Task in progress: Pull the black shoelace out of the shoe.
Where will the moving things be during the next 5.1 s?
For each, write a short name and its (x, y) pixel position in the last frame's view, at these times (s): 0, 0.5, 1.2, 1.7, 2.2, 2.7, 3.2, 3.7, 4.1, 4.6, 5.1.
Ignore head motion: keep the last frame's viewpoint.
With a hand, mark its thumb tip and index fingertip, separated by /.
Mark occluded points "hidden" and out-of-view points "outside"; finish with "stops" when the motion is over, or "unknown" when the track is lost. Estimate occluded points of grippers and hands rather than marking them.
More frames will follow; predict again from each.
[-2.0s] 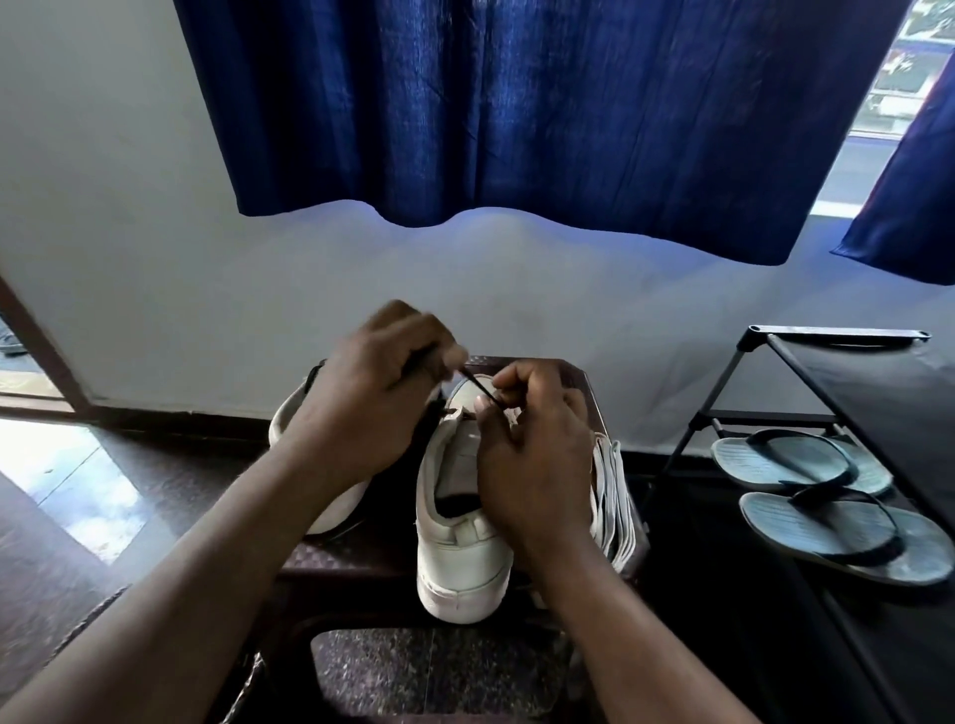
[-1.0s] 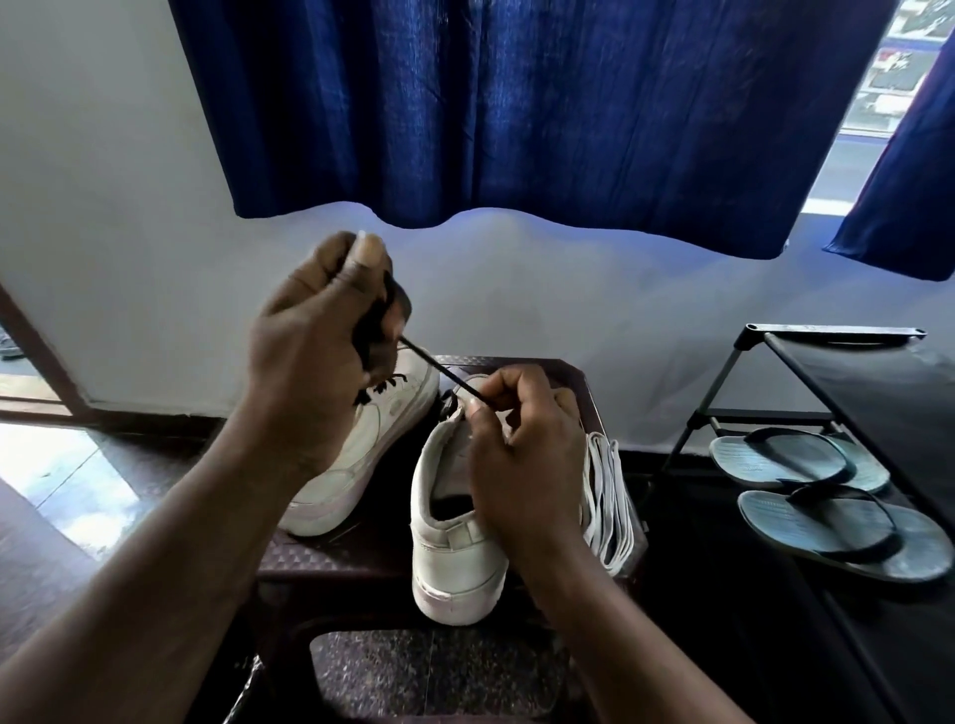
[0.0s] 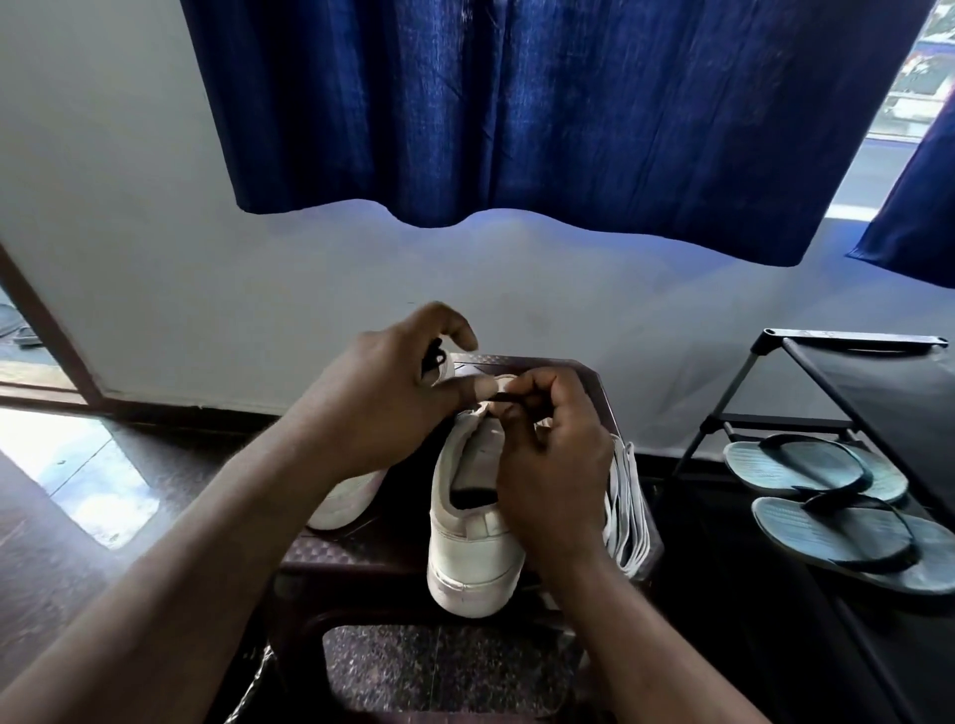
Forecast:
white sneaker: (473, 508) (473, 510) (473, 511) (486, 514) (476, 512) (481, 492) (469, 482) stops
black shoelace: (436, 358) (449, 332) (475, 413) (502, 414) (470, 416) (467, 359) (394, 390) (253, 482) outside outside outside
left hand: (496, 380)/(468, 367) (431, 271)/(439, 303) (450, 387)/(449, 403) (523, 430)/(475, 442) (456, 416)/(460, 418) (448, 348)/(460, 345) (391, 350)/(426, 345) (169, 335)/(293, 491) outside outside outside
right hand: (514, 408)/(511, 390) (480, 396)/(490, 392) (489, 423)/(484, 408) (513, 415)/(513, 399) (523, 418)/(516, 390) (516, 379)/(524, 369) (397, 442)/(401, 449) (295, 557)/(302, 562) outside outside outside

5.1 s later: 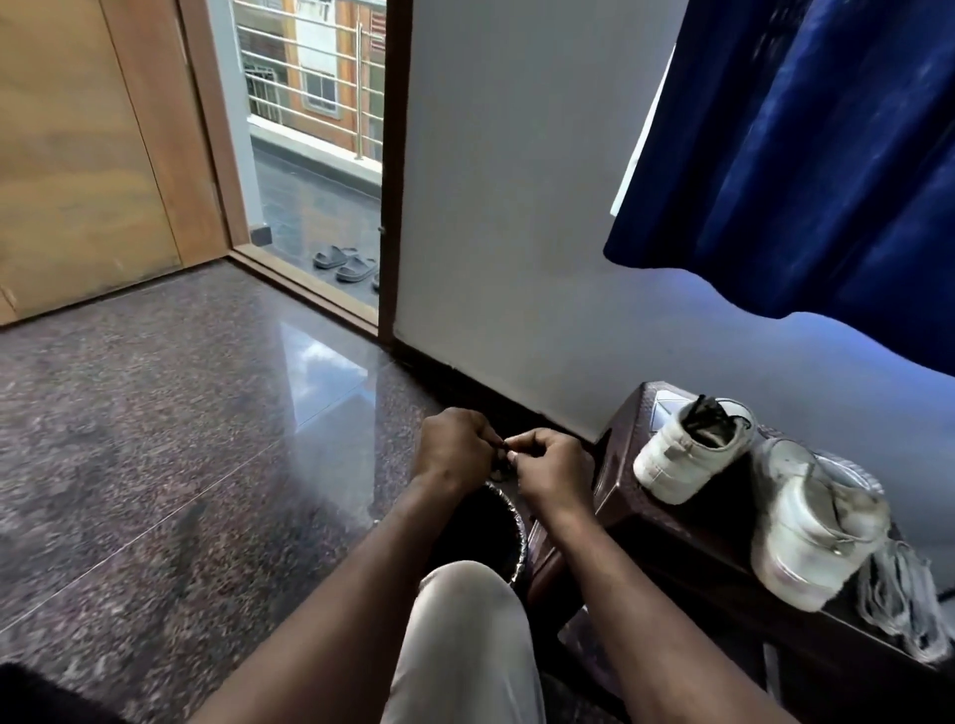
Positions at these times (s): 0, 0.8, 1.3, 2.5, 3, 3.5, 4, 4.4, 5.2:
white sneaker: (810, 522) (810, 522) (810, 522) (878, 516) (881, 509) (933, 532) stops
white sneaker: (692, 448) (692, 448) (692, 448) (727, 460) (728, 487) (696, 505) (717, 499) (717, 504) (705, 498)
black shoelace: (707, 418) (707, 418) (707, 418) (707, 418) (777, 447) (747, 448) (856, 441) (835, 462) (761, 444)
left hand: (497, 455)/(499, 448) (490, 477)/(490, 455) (673, 448)/(689, 443) (794, 519)/(800, 498) (805, 479)/(815, 471) (762, 447)/(757, 438) (767, 442)/(769, 429) (774, 459)/(794, 443) (786, 436)/(768, 434)
right hand: (501, 456)/(498, 452) (514, 482)/(506, 471) (700, 474)/(695, 454) (848, 555)/(875, 509) (851, 553)/(886, 520) (785, 470)/(776, 433) (920, 404)/(914, 410) (881, 460)/(888, 426) (807, 468)/(807, 457)

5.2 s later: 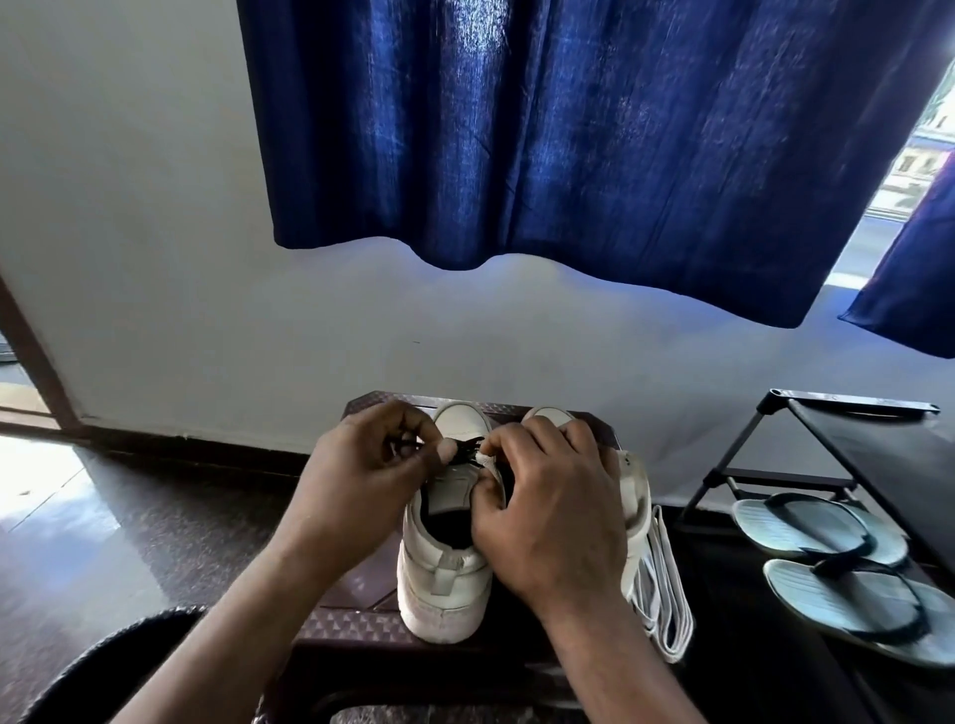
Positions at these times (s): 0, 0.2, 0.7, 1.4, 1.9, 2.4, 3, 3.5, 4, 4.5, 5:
black shoelace: (461, 449) (445, 449) (436, 446) (413, 434) (428, 459) (460, 453) (458, 454) (402, 460) (430, 453) (448, 453) (463, 455)
left hand: (454, 446)/(436, 450) (435, 432)/(417, 439) (402, 415)/(396, 442) (343, 377)/(363, 409) (429, 424)/(376, 412) (446, 450)/(445, 444) (443, 443)/(406, 468) (397, 416)/(390, 431) (425, 439)/(416, 435) (434, 445)/(417, 464) (428, 443)/(420, 474)
right hand: (490, 478)/(492, 459) (487, 480)/(489, 457) (487, 479)/(492, 459) (482, 477)/(490, 457) (483, 476)/(488, 456) (487, 478)/(489, 456) (489, 476)/(484, 450) (497, 485)/(456, 446) (446, 478)/(472, 470) (449, 479)/(452, 460) (500, 438)/(497, 401)

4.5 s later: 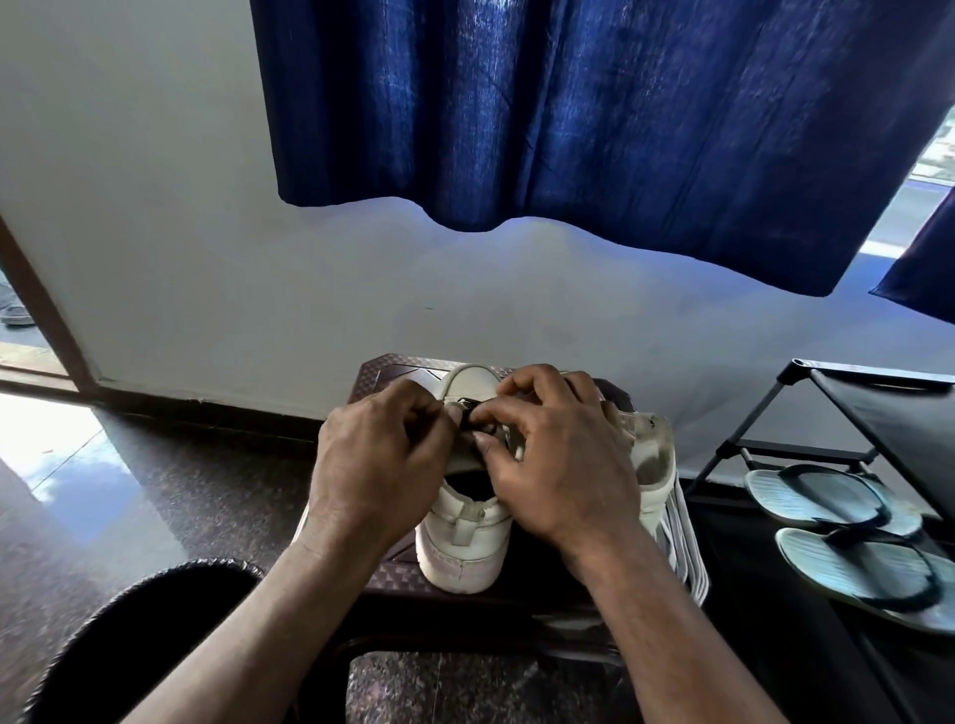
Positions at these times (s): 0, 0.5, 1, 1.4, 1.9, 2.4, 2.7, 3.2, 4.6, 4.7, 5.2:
black shoelace: (469, 409) (485, 410) (485, 410) (484, 410) (494, 404) (473, 411) (515, 419) (488, 414) (432, 418) (468, 415) (441, 407)
left hand: (454, 402)/(437, 421) (448, 400)/(440, 431) (448, 404)/(434, 433) (445, 405)/(435, 429) (448, 417)/(439, 428) (450, 420)/(441, 430) (449, 407)/(436, 431) (457, 407)/(475, 392) (436, 359)/(416, 378) (471, 405)/(436, 418) (429, 360)/(415, 378)
right hand: (469, 436)/(472, 418) (522, 395)/(519, 358) (513, 394)/(515, 398) (473, 412)/(482, 384) (535, 391)/(538, 397) (465, 419)/(481, 414) (604, 375)/(593, 385) (512, 395)/(515, 384) (497, 428)/(487, 402) (497, 429)/(489, 399) (502, 423)/(521, 435)

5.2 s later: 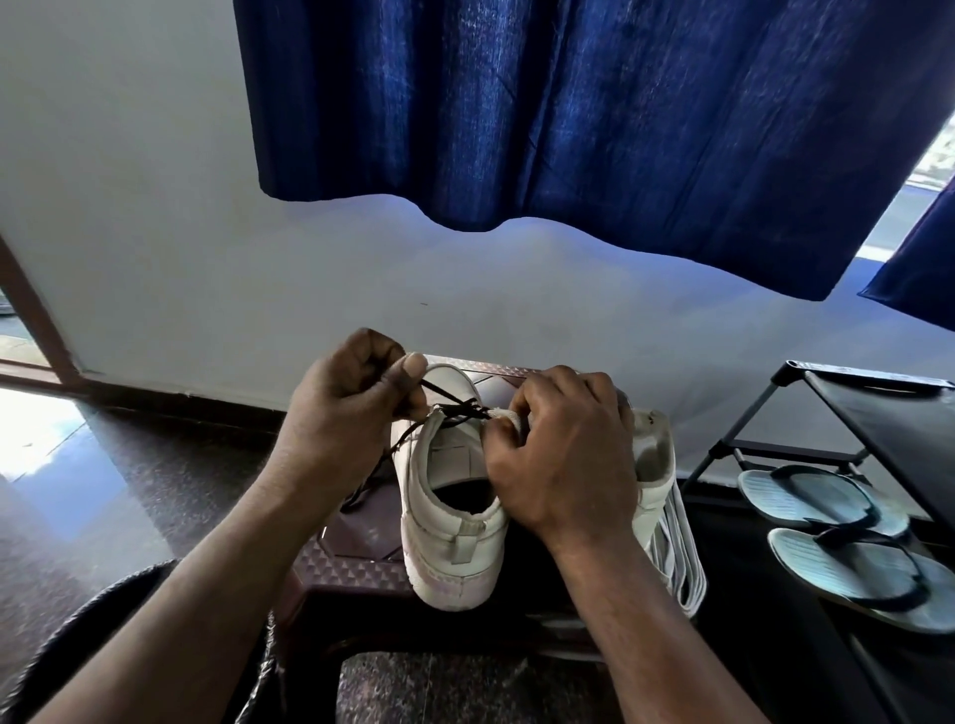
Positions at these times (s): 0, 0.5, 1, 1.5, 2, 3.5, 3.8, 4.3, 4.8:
black shoelace: (440, 403) (409, 399) (380, 423) (466, 408) (419, 422) (464, 413) (457, 408) (471, 409) (483, 394)
left hand: (429, 354)/(414, 373) (346, 313)/(351, 350) (322, 308)/(330, 335) (462, 397)/(459, 406) (383, 390)/(393, 388) (422, 392)/(423, 426) (425, 386)/(418, 427) (427, 385)/(416, 426) (424, 383)/(409, 424)
right hand: (502, 420)/(521, 432) (506, 419)/(524, 432) (506, 420)/(524, 431) (503, 421)/(520, 430) (505, 422)/(501, 405) (458, 423)/(470, 407) (486, 399)/(489, 403) (445, 415)/(466, 358) (562, 358)/(561, 365)

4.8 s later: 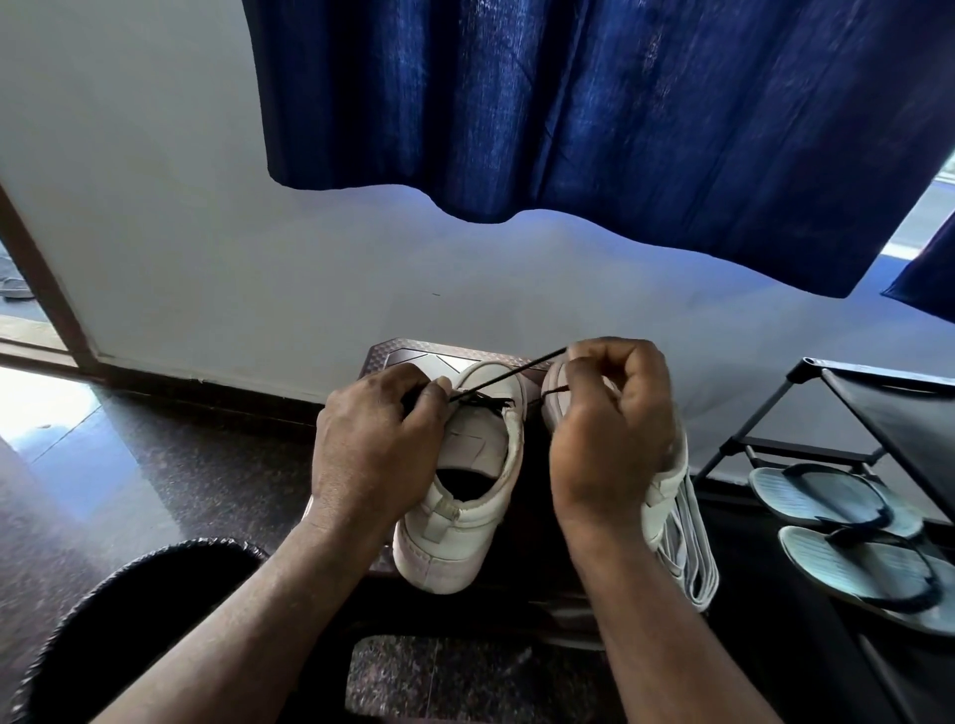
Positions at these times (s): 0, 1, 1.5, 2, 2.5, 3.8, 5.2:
black shoelace: (500, 382) (507, 384) (486, 405) (483, 406) (446, 391) (439, 387) (487, 405)
left hand: (441, 371)/(425, 411) (441, 379)/(446, 397) (489, 412)/(493, 417) (475, 394)/(468, 400) (423, 342)/(424, 346) (403, 347)/(404, 366) (478, 397)/(474, 405)
right hand: (580, 348)/(579, 355) (550, 349)/(542, 358) (502, 396)/(502, 383) (501, 418)/(503, 405) (500, 418)/(501, 414) (517, 413)/(508, 397) (517, 415)/(502, 399)

